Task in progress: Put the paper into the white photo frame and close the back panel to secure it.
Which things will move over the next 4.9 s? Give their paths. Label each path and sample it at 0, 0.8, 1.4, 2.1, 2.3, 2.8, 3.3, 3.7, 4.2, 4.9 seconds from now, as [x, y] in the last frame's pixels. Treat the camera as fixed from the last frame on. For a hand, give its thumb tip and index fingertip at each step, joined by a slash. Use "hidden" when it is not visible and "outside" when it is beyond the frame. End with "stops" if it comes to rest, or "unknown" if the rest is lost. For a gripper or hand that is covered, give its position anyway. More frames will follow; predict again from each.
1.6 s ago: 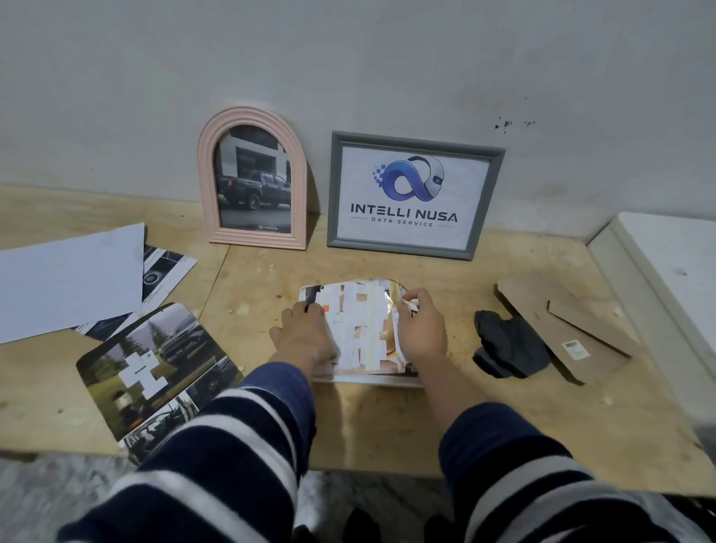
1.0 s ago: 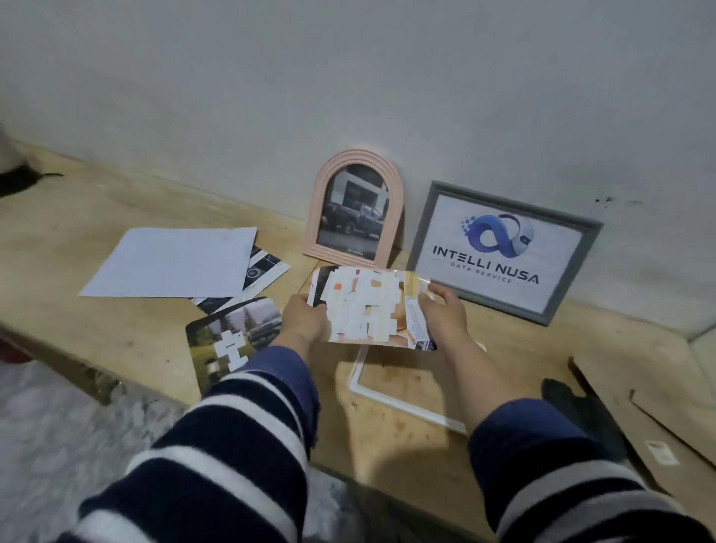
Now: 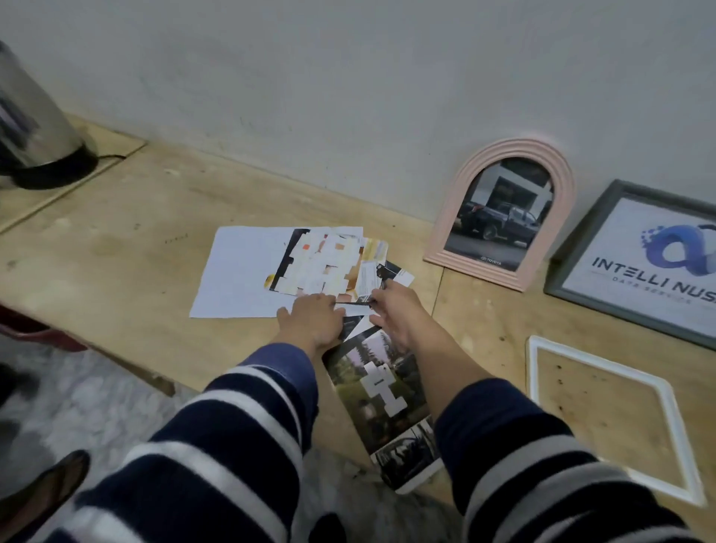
dark car brochure print: [383, 397] [406, 401] [496, 350] [642, 426] [639, 426] [651, 431] [663, 426] stops
brown back panel with stand: outside outside outside outside outside outside outside outside outside [583, 334]
left hand: [337, 305]/[333, 304] [379, 352]/[367, 329] [426, 305]/[424, 302] [577, 412]/[563, 373] [585, 420]/[569, 377] [590, 413]/[569, 376] outside outside outside [574, 350]/[550, 330]
right hand: [370, 295]/[373, 281] [423, 386]/[441, 352] [540, 360]/[542, 357] [678, 421]/[677, 413] [669, 418]/[669, 409] [685, 424]/[700, 398] outside outside outside outside

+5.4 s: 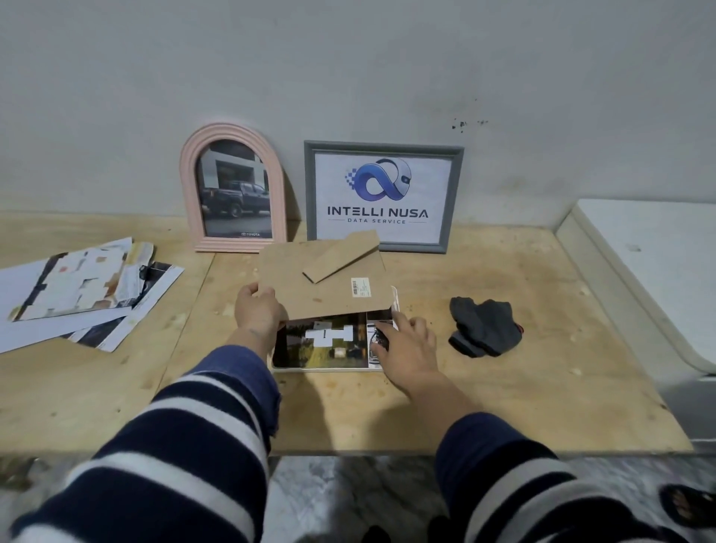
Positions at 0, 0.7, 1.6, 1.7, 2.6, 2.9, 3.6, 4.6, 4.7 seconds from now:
brown back panel with stand: [326, 278] [341, 296] [340, 319] [341, 320] [341, 326] [341, 327] [342, 328] stops
left hand: [269, 296]/[257, 285] [281, 304]/[274, 295] [298, 353]/[274, 325] [299, 353]/[275, 329] [296, 354]/[292, 317] [303, 355]/[299, 313] [308, 355]/[305, 307] [320, 358]/[326, 288] [319, 358]/[326, 288]
right hand: [375, 339]/[377, 317] [399, 310]/[402, 294] [395, 349]/[399, 315] [395, 349]/[400, 316] [401, 344]/[394, 332] [409, 334]/[399, 316] [406, 336]/[394, 295] [399, 331]/[391, 294] [397, 330]/[390, 296]

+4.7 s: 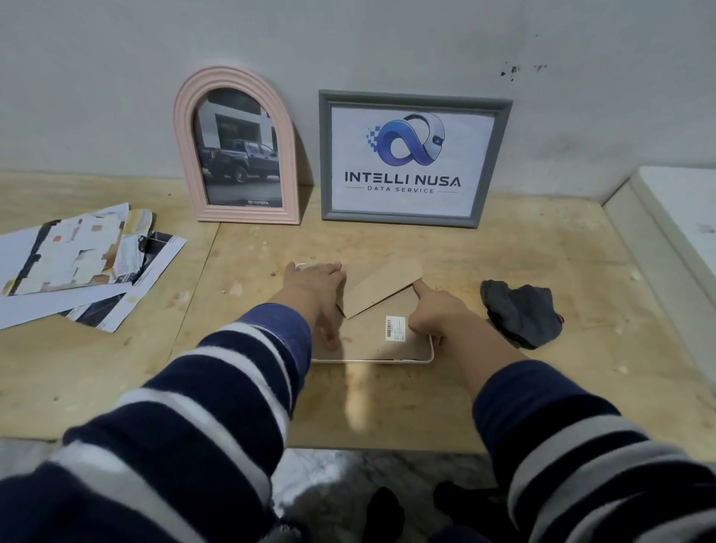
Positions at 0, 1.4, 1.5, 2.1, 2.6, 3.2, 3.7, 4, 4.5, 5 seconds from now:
white picture frame: [361, 315] [361, 315] [361, 315] [361, 315] [361, 315] [361, 315] [361, 315] [361, 315] [355, 266] [381, 261]
left hand: [335, 346]/[342, 267] [363, 332]/[359, 270] [363, 332]/[358, 270] [300, 348]/[296, 286] [301, 349]/[297, 283] [311, 333]/[305, 287] [311, 340]/[305, 288] [311, 311]/[307, 286] [242, 196]/[278, 224] [319, 234]/[344, 260]
right hand: [422, 317]/[413, 277] [425, 305]/[413, 277] [427, 305]/[413, 279] [361, 307]/[353, 278] [310, 339]/[318, 282] [323, 342]/[323, 287] [377, 324]/[344, 297] [373, 313]/[345, 289] [358, 258]/[340, 241] [402, 263]/[396, 271]

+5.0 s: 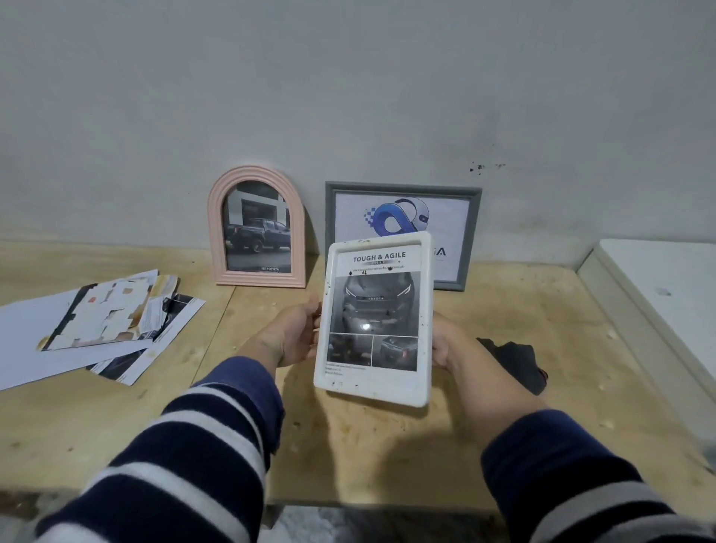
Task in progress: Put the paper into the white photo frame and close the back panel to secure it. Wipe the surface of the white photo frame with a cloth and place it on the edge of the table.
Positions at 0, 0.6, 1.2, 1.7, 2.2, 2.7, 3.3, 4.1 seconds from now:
white picture frame: [375, 319] [384, 335] [375, 347] [376, 354] [374, 360] [376, 361] [379, 358] [348, 354]
dark car brochure print: [375, 317] [390, 332] [382, 342] [380, 347] [378, 356] [380, 360] [378, 359] [339, 353]
dark grey cloth with red patch: [515, 363] [525, 371] [456, 338] [408, 312] [424, 352] [447, 382] [453, 421] [431, 413]
left hand: [322, 295]/[342, 318] [345, 326]/[357, 335] [334, 330]/[339, 340] [334, 337]/[340, 345] [339, 340]/[340, 346] [340, 341]/[339, 343] [340, 357]/[338, 350] [312, 356]/[314, 357]
right hand: [393, 320]/[387, 327] [471, 332]/[465, 323] [469, 338]/[457, 315] [425, 325]/[405, 304] [441, 365]/[420, 345] [446, 398]/[423, 385] [442, 438]/[419, 427] [406, 404]/[398, 383]

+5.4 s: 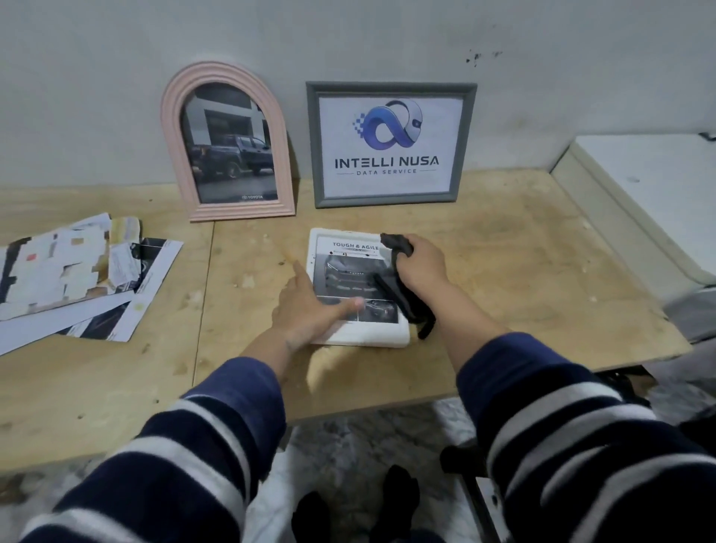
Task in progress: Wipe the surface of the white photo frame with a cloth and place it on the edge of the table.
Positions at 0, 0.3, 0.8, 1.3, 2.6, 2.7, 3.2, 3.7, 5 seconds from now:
dark car brochure print: [356, 282] [332, 281] stops
dark grey cloth with red patch: [403, 282] [383, 255] [378, 297] [394, 330] [381, 305] [381, 308] [362, 274] [373, 278] [346, 257]
left hand: [363, 299]/[295, 259] [353, 339]/[302, 279] [353, 338]/[302, 280] [352, 339]/[300, 281] [346, 333]/[304, 288] [346, 334]/[306, 290] [376, 313]/[340, 256] [378, 281]/[358, 299] [337, 334]/[299, 283]
right hand: [404, 256]/[393, 242] [389, 245]/[374, 229] [383, 275]/[367, 266] [385, 300]/[362, 294] [343, 305]/[312, 298] [343, 312]/[314, 313] [374, 249]/[362, 232] [382, 255]/[361, 264] [343, 240]/[330, 227]

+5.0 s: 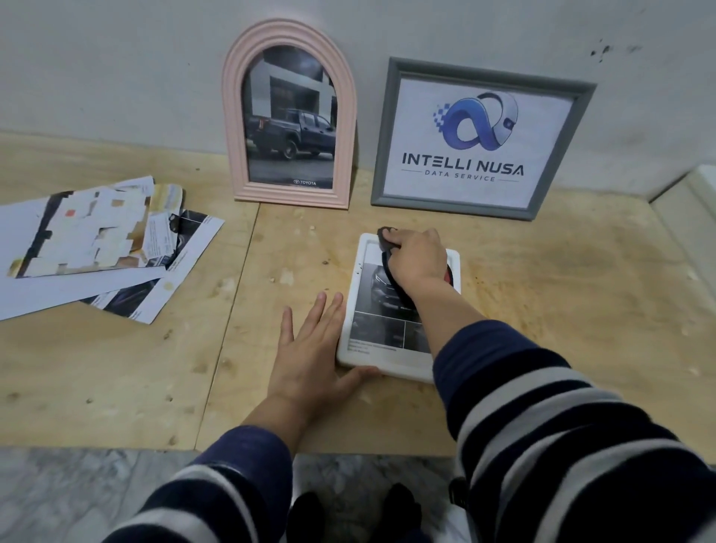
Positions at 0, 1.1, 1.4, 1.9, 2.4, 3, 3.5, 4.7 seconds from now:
white picture frame: [401, 307] [401, 307] [401, 307] [403, 306] [421, 289] [407, 156] [220, 109] [309, 47]
dark car brochure print: [388, 307] [388, 307] [388, 307] [407, 317] [421, 293] [422, 142] [171, 80] outside
dark grey cloth with red patch: [398, 266] [387, 344] [423, 350] [458, 356] [434, 277] [390, 297] [327, 278] [214, 344]
left hand: [381, 361]/[344, 290] [376, 359]/[322, 291] [386, 372]/[328, 291] [362, 280]/[354, 289] [366, 259]/[374, 265] [322, 161]/[338, 162] [127, 127]/[158, 125] [210, 57]/[241, 60]
right hand: [400, 247]/[387, 229] [370, 346]/[330, 339] [422, 313]/[383, 299] [467, 316]/[451, 299] [447, 237]/[435, 220] [377, 268]/[342, 236] [266, 258]/[248, 254] [434, 53]/[396, 91]

